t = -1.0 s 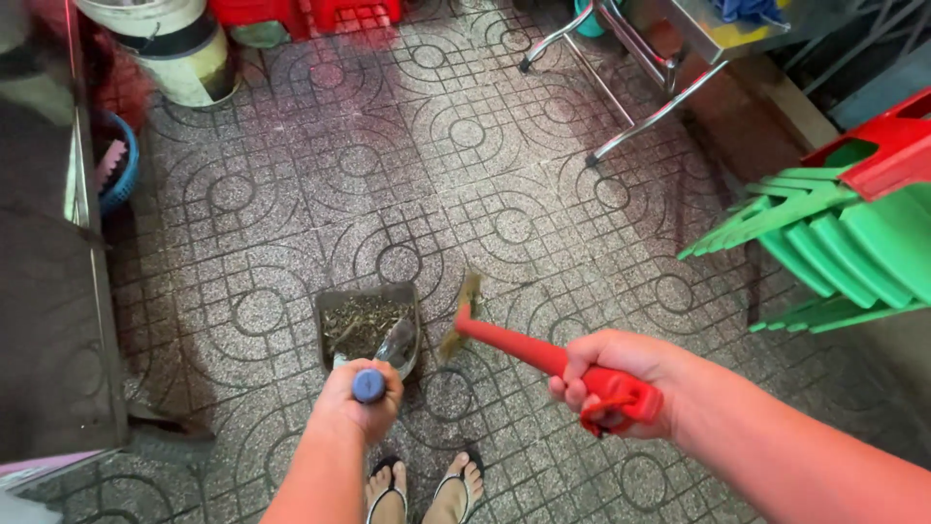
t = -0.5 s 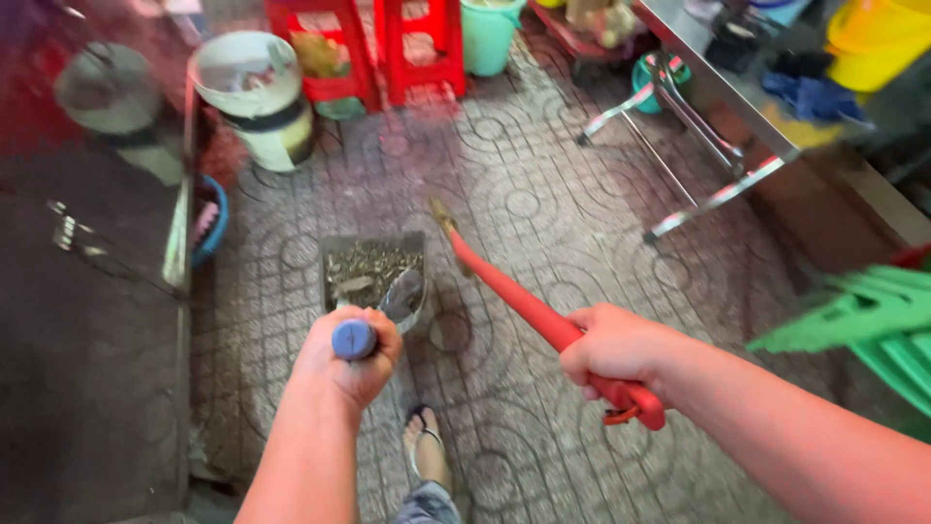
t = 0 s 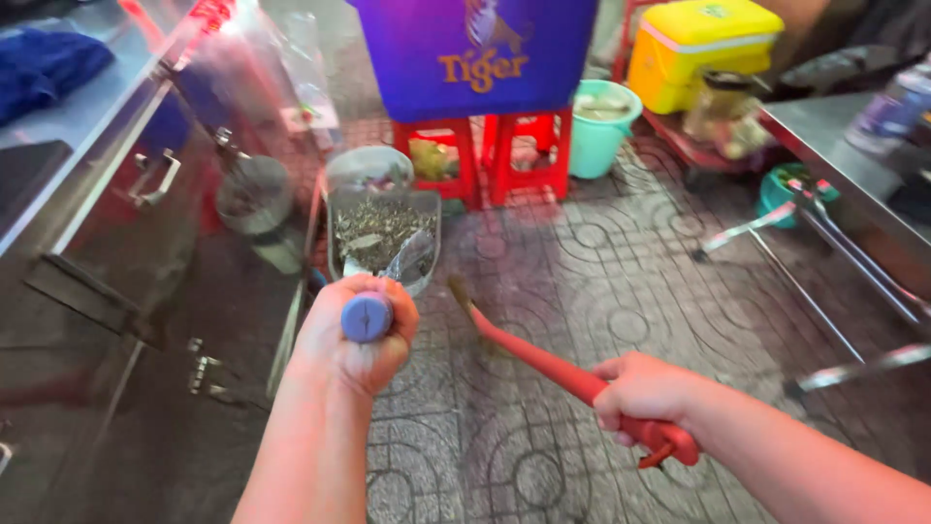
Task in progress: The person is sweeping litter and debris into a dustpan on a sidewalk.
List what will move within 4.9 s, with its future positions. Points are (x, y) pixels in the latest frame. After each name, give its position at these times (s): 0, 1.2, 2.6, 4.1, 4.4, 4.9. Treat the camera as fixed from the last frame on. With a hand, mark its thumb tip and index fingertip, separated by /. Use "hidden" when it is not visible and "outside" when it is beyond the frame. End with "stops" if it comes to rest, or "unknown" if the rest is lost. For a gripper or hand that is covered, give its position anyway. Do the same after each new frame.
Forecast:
grey dustpan with long blue-grip handle: (383, 247) (355, 171) (603, 315) outside outside hidden
red-handled broom: (535, 360) (554, 286) (684, 511) hidden hidden hidden
left hand: (379, 276)/(379, 280) (407, 233)/(402, 237) (573, 381)/(559, 392) unknown
right hand: (606, 416)/(582, 387) (604, 319)/(593, 312) outside unknown

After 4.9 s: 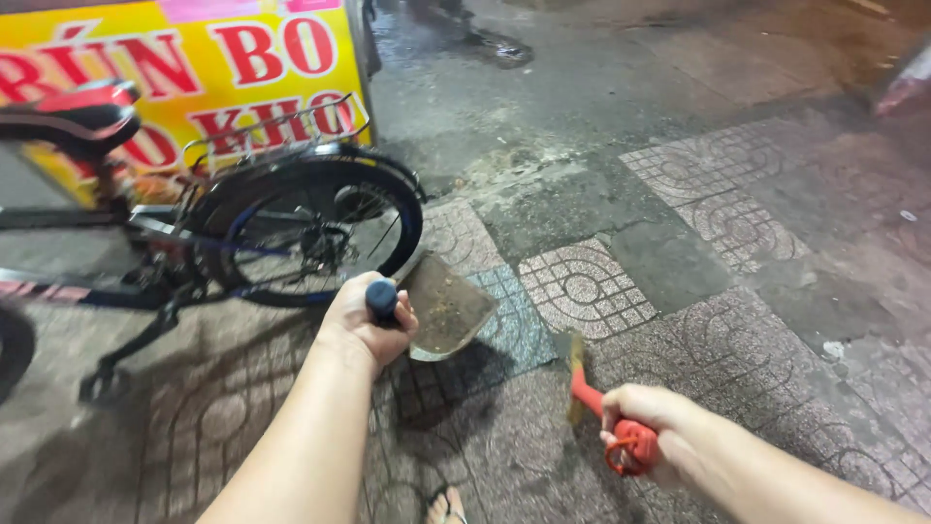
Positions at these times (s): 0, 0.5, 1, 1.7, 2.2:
grey dustpan with long blue-grip handle: (441, 309) (420, 306) (409, 322) stops
red-handled broom: (589, 397) (532, 353) (532, 349) (469, 422) outside
left hand: (388, 278)/(394, 288) (362, 197)/(363, 203) (296, 210)/(335, 227) (446, 403)/(452, 424) outside
right hand: (605, 425)/(609, 426) (556, 377)/(558, 387) (560, 365)/(564, 374) (515, 438)/(506, 436) outside

